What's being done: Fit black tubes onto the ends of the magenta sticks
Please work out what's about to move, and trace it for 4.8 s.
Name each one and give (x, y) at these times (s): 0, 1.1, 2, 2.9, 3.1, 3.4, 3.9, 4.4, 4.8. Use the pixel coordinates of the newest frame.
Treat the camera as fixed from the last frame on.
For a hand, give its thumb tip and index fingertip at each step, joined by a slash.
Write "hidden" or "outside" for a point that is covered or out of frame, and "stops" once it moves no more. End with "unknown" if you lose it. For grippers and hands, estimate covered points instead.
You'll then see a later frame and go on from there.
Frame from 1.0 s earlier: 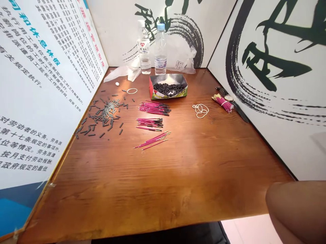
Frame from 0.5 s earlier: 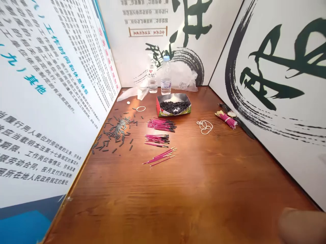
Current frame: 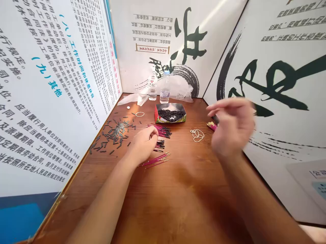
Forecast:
left hand: (156, 135)/(158, 139) (152, 144)/(154, 145) (153, 141)/(155, 144) (152, 148)/(153, 148) (152, 148)/(152, 148) (152, 149)/(152, 150) (155, 147)/(155, 146) (159, 144)/(159, 146) (164, 143)/(160, 145)
right hand: (212, 114)/(206, 109) (176, 140)/(172, 140) (175, 142)/(171, 142) (172, 143)/(169, 143) (170, 144)/(167, 144) (167, 147)/(164, 147) (165, 147)/(165, 149) (166, 143)/(165, 146) (166, 143)/(162, 144)

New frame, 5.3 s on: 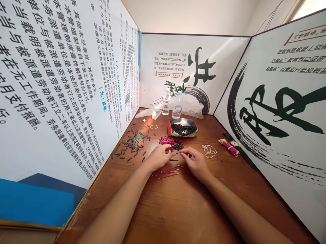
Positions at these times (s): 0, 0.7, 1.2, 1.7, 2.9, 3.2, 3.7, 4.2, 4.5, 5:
bunch of magenta sticks with black tips: (171, 149) (172, 151) (169, 150) (170, 154) (172, 154) (171, 152) (167, 142) (169, 144) stops
left hand: (177, 153)/(173, 156) (176, 154)/(173, 157) (169, 153)/(169, 155) (169, 158)/(170, 159) (176, 158)/(175, 157) (175, 156)/(171, 156) (167, 148)/(165, 146) (172, 150)/(167, 148) stops
right hand: (181, 153)/(178, 155) (181, 153)/(180, 155) (184, 148)/(183, 149) (181, 157)/(179, 158) (178, 157)/(180, 164) (180, 156)/(179, 159) (182, 150)/(182, 152) (181, 155)/(178, 151) (183, 155)/(179, 150) (180, 157)/(175, 150)

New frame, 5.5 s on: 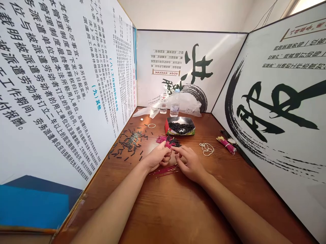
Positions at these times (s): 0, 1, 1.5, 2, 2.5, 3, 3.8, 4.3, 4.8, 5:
left hand: (173, 152)/(169, 148) (171, 147)/(168, 148) (172, 147)/(169, 146) (171, 148)/(166, 148) (170, 145)/(163, 147) (170, 143)/(163, 146) (169, 146)/(163, 146) (173, 146)/(168, 147) (174, 146)/(171, 147) (174, 146)/(170, 147)
right hand: (177, 157)/(171, 149) (177, 156)/(172, 148) (177, 157)/(172, 148) (180, 154)/(175, 146) (185, 145)/(181, 143) (177, 130)/(173, 128) (177, 122)/(176, 122) (176, 142)/(175, 140) (176, 143)/(174, 141) (174, 144)/(174, 141)

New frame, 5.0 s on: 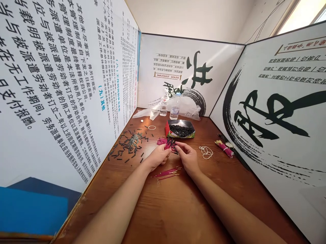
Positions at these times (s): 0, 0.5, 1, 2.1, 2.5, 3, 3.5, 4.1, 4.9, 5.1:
right hand: (176, 146)/(175, 143) (174, 146)/(176, 146) (173, 147)/(176, 147) (172, 147)/(176, 148) (172, 148)/(176, 148) (172, 149)/(175, 149) (182, 128)/(178, 129) (175, 133)/(173, 133) (178, 126)/(177, 129) (177, 125)/(176, 127)

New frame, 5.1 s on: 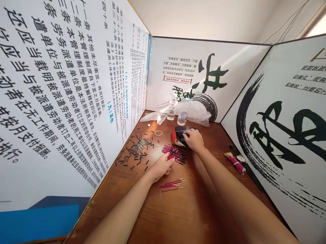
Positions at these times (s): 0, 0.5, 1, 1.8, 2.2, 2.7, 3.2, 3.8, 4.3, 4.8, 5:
right hand: (184, 134)/(183, 134) (186, 152)/(183, 152) (182, 159)/(178, 157) (182, 159)/(178, 156) (181, 157)/(180, 156) (179, 159)/(181, 158) (178, 160)/(179, 160) (181, 160)/(178, 149) (181, 160)/(177, 151) (180, 157)/(179, 159) (180, 158)/(179, 160)

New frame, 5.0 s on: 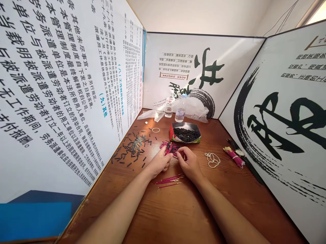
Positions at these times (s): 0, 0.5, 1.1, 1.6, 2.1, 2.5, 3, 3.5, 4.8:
right hand: (177, 153)/(177, 155) (178, 153)/(176, 153) (177, 154)/(175, 153) (179, 154)/(176, 150) (179, 154)/(177, 153) (178, 154)/(177, 155) (179, 154)/(175, 145) (180, 153)/(177, 149) (179, 152)/(176, 152)

